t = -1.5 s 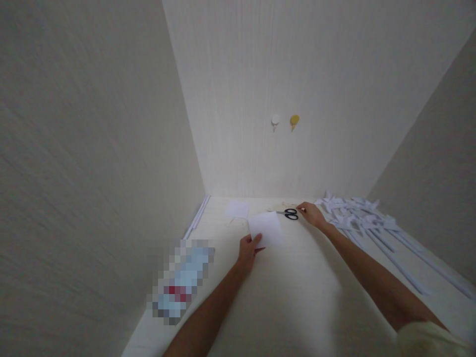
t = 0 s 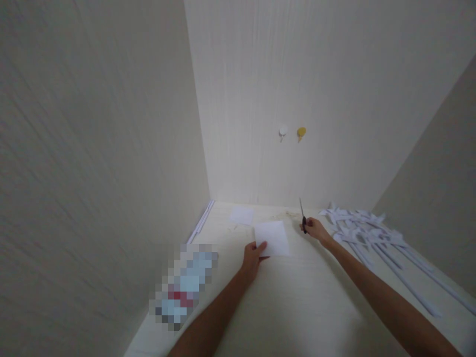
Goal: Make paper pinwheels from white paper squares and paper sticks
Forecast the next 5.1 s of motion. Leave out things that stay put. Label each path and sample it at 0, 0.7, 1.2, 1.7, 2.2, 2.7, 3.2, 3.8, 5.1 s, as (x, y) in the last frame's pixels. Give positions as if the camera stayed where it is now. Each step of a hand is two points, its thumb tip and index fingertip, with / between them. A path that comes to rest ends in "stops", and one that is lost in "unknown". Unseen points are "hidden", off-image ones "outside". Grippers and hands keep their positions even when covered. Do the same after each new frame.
white paper square: (271, 239) (278, 239) (281, 235) (265, 224) (269, 215) (271, 212) (275, 216) stops
black-handled scissors: (303, 218) (305, 246) (307, 247) (300, 247) (293, 250) (291, 255) stops
left hand: (268, 242)/(268, 244) (274, 241)/(274, 244) (279, 239)/(279, 241) (263, 227)/(262, 235) (267, 218)/(268, 223) (269, 216)/(269, 216) (274, 219)/(274, 221) stops
right hand: (299, 224)/(302, 228) (291, 251)/(294, 256) (292, 249)/(295, 255) (291, 254)/(289, 256) (292, 252)/(290, 265) (289, 258)/(285, 267) stops

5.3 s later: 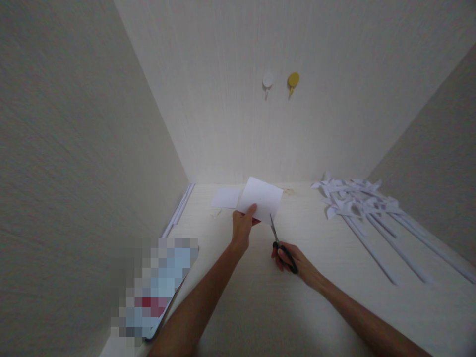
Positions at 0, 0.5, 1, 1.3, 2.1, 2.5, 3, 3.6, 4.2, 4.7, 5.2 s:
white paper square: (260, 200) (261, 200) (262, 199) (262, 199) (263, 199) (262, 200) (262, 200) (262, 199) (261, 199) (269, 204) (273, 207)
left hand: (258, 205)/(258, 207) (259, 204)/(258, 205) (258, 205)/(259, 205) (258, 204)/(259, 205) (258, 204)/(259, 205) (258, 204)/(259, 206) (258, 204)/(259, 206) (258, 204)/(258, 207) (262, 206)/(258, 208) (267, 211)/(264, 217) (270, 215)/(268, 220)

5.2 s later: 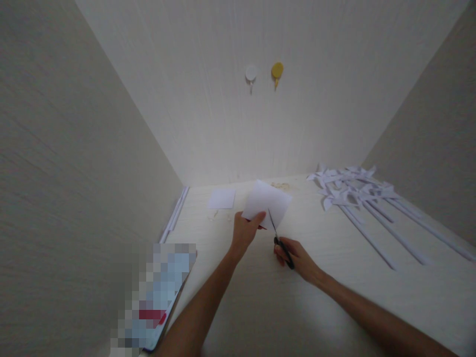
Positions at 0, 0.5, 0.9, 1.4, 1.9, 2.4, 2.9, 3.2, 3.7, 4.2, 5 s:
white paper square: (267, 205) (267, 205) (266, 205) (265, 204) (264, 204) (261, 208) (260, 210) (262, 210) (243, 190) (250, 194) (252, 195)
left hand: (265, 213)/(263, 219) (264, 212)/(262, 217) (263, 213)/(261, 217) (264, 212)/(262, 215) (263, 213)/(260, 214) (251, 207)/(247, 206) (255, 220)/(252, 217) (258, 222)/(257, 224) (250, 203)/(249, 206) (256, 207)/(254, 205) (257, 208)/(257, 207)

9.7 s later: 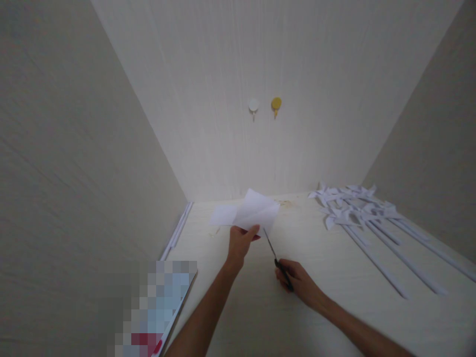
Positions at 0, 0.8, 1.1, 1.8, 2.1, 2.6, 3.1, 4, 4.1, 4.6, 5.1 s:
white paper square: (257, 213) (267, 221) (267, 221) (266, 221) (265, 221) (265, 221) (265, 221) (264, 223) (263, 224) (263, 224) (250, 212)
left hand: (261, 226)/(260, 224) (270, 234)/(270, 231) (271, 235)/(270, 232) (269, 234)/(269, 231) (269, 234)/(268, 230) (269, 234)/(268, 229) (268, 235)/(267, 228) (252, 223)/(250, 227) (254, 225)/(249, 231) (266, 237)/(264, 231) (257, 224)/(255, 219)

